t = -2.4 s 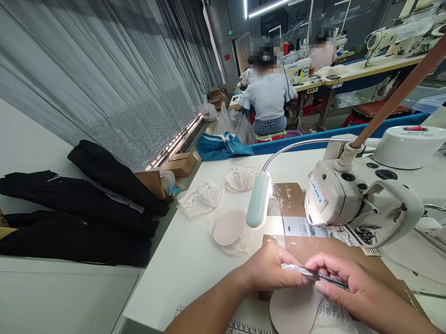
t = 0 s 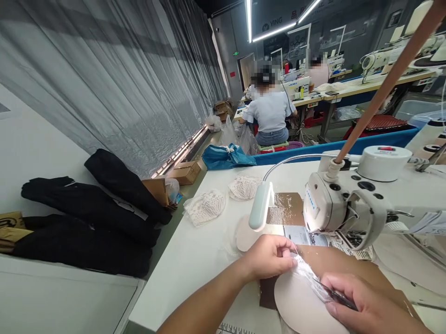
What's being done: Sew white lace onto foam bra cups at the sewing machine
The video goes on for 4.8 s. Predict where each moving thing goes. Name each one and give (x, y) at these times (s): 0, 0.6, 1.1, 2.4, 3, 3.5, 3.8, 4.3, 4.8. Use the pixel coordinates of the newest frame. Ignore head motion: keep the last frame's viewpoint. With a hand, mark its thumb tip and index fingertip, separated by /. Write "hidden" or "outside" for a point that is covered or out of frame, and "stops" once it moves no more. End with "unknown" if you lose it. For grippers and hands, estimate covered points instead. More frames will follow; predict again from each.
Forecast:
foam bra cup with white lace: (304, 300) (312, 284) (314, 285) (300, 278) (297, 267) (307, 283) (312, 291) (327, 314) (327, 314)
foam bra cup with white lace: (247, 236) (247, 236) (247, 236) (247, 236) (247, 236) (269, 237) (267, 247) (273, 284) (275, 296)
small metal thread snips: (336, 296) (345, 280) (329, 280) (327, 278) (326, 277) (316, 272) (312, 269) (300, 262) (307, 262)
left hand: (301, 271)/(298, 257) (305, 255)/(308, 249) (302, 252)/(310, 255) (311, 265)/(315, 251) (305, 256)/(308, 242) (277, 230)/(280, 216) (271, 232)/(270, 223) (278, 248)/(279, 251) (296, 277)/(293, 272)
right hand: (323, 304)/(331, 310) (330, 272)/(321, 272) (343, 283)/(309, 255) (342, 276)/(311, 250) (340, 279)/(310, 252) unknown

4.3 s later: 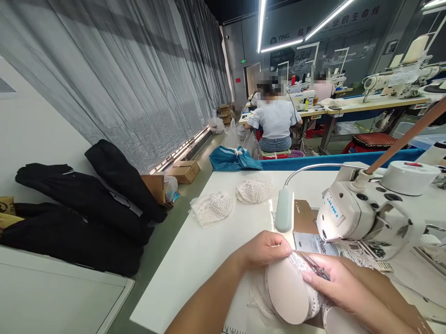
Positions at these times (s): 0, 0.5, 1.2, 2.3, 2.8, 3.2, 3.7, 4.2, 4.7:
foam bra cup with white lace: (289, 289) (291, 300) (295, 302) (294, 295) (294, 291) (297, 292) (297, 295) (301, 298) (298, 293)
small metal thread snips: (316, 268) (323, 269) (321, 277) (321, 271) (317, 267) (313, 269) (308, 270) (318, 271) (322, 268)
left hand: (294, 253)/(293, 256) (313, 283)/(306, 278) (316, 288)/(310, 287) (304, 279)/(300, 266) (308, 271)/(303, 269) (320, 282)/(289, 273) (319, 284)/(289, 275) (314, 282)/(304, 280) (305, 275)/(299, 266)
right hand: (301, 269)/(290, 263) (309, 267)/(303, 268) (311, 277)/(309, 284) (305, 269)/(308, 282) (314, 266)/(303, 266) (309, 266)/(303, 274) (309, 270)/(307, 278) (305, 268)/(303, 272) (309, 265)/(313, 278)

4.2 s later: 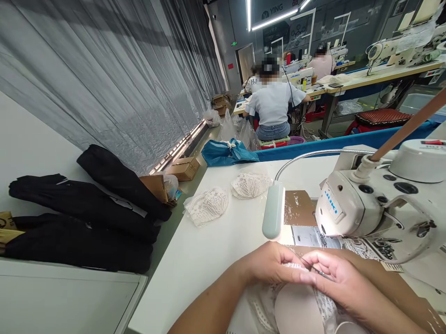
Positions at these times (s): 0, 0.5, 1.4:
left hand: (313, 284)/(303, 281) (304, 276)/(298, 264) (311, 279)/(301, 275)
right hand: (304, 269)/(302, 271) (308, 264)/(314, 277) (311, 271)/(306, 273)

